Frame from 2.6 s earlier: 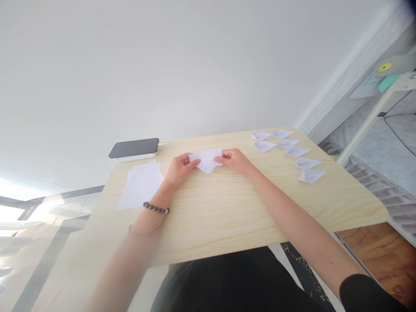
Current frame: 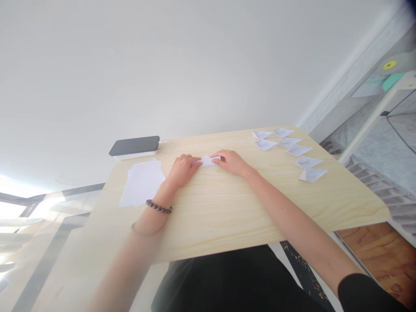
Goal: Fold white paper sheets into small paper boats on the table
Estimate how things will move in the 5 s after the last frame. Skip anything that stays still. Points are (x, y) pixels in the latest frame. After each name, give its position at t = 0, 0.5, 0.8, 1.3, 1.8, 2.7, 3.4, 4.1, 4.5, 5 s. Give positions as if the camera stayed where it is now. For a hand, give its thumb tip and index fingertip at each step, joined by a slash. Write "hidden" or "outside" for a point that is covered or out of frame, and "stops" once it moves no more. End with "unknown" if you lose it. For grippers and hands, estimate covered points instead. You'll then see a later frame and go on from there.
partly folded white paper: (207, 161) (206, 161) (206, 161) (207, 160) (207, 160) (206, 160) (205, 161) (205, 160) (219, 153) (208, 157)
left hand: (201, 163)/(202, 160) (200, 162)/(201, 161) (199, 162)/(201, 159) (199, 163)/(199, 157) (199, 163)/(199, 157) (202, 164)/(204, 163) (201, 162)/(204, 163) (199, 161)/(201, 162) (193, 159)/(196, 160) (201, 163)/(204, 158)
right hand: (215, 160)/(210, 159) (214, 160)/(211, 158) (215, 160)/(212, 157) (205, 165)/(212, 151) (217, 163)/(216, 148) (213, 165)/(209, 164) (208, 163)/(206, 162) (211, 158)/(210, 160) (223, 151)/(221, 153) (217, 154)/(213, 156)

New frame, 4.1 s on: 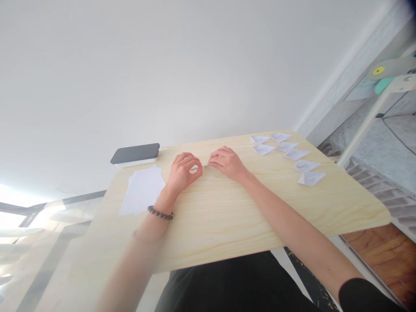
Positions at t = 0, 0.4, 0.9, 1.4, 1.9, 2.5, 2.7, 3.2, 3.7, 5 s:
partly folded white paper: (205, 166) (218, 159) (208, 163) (204, 166) (205, 165) (202, 161) (203, 161) (203, 160) (202, 157) (200, 169)
left hand: (199, 167)/(201, 168) (193, 166)/(195, 166) (201, 169)/(204, 164) (199, 167)/(201, 167) (201, 168)/(203, 165) (193, 162)/(190, 154) (193, 161)/(191, 159) (192, 159)/(193, 158) (191, 160)/(194, 157) (196, 166)/(199, 169)
right hand: (211, 164)/(209, 166) (222, 157)/(220, 158) (216, 160)/(212, 162) (211, 164)/(208, 167) (213, 164)/(211, 166) (215, 160)/(215, 162) (215, 161)/(214, 161) (215, 161)/(214, 161) (216, 159)/(214, 157) (212, 164)/(209, 154)

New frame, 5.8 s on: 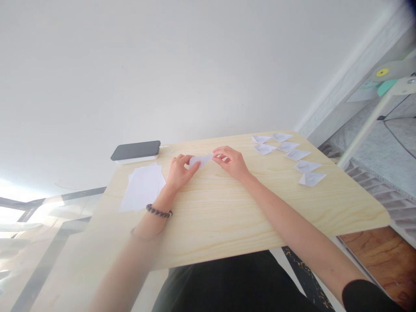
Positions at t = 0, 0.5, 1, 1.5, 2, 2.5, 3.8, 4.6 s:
partly folded white paper: (202, 160) (204, 162) (205, 162) (206, 160) (203, 161) (203, 162) (195, 179) (200, 180)
left hand: (199, 163)/(198, 161) (203, 166)/(203, 165) (202, 165)/(204, 164) (200, 165)/(204, 162) (201, 165)/(204, 159) (203, 165)/(202, 161) (203, 166)/(204, 170) (206, 169)/(206, 172)
right hand: (215, 159)/(212, 156) (214, 162)/(209, 159) (213, 163)/(212, 163) (215, 161)/(214, 161) (214, 160)/(212, 161) (214, 161)/(212, 159) (210, 169)/(205, 170) (212, 171)/(211, 174)

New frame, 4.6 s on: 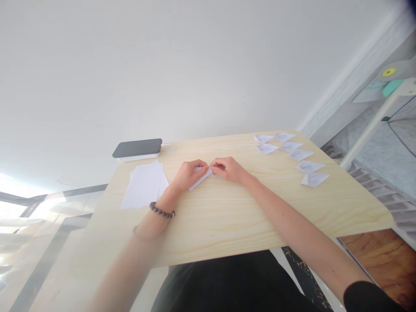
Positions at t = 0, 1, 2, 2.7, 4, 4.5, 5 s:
partly folded white paper: (202, 179) (207, 174) (207, 173) (208, 174) hidden (209, 172) (209, 171)

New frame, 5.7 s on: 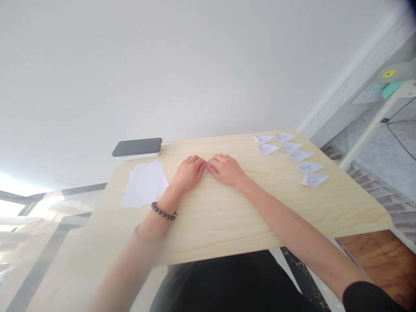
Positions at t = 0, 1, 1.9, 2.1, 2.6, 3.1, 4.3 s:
partly folded white paper: (209, 166) (205, 164) (210, 158) (210, 157) (214, 152) (213, 159) (211, 161)
left hand: (205, 166)/(206, 168) (205, 163)/(205, 158) (211, 171)/(219, 154) (206, 168)/(218, 153) (200, 163)/(213, 148) (203, 160)/(206, 156) (202, 160)/(204, 160)
right hand: (209, 167)/(210, 168) (216, 160)/(216, 166) (219, 158)/(216, 158) (219, 156)/(217, 156) (220, 155)/(219, 153) (217, 158)/(215, 156) (217, 160)/(218, 158)

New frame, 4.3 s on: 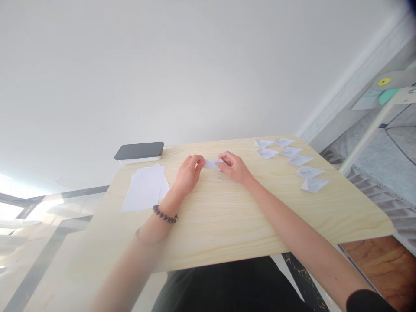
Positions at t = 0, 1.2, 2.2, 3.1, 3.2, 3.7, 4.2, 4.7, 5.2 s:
left hand: (203, 164)/(205, 164) (205, 166)/(206, 162) (205, 168)/(204, 166) (208, 171)/(207, 168) stops
right hand: (218, 164)/(219, 162) (218, 162)/(218, 160) (216, 166)/(212, 165) (215, 168)/(207, 167) (215, 168)/(207, 168) (214, 167)/(210, 166) (215, 169)/(213, 168) stops

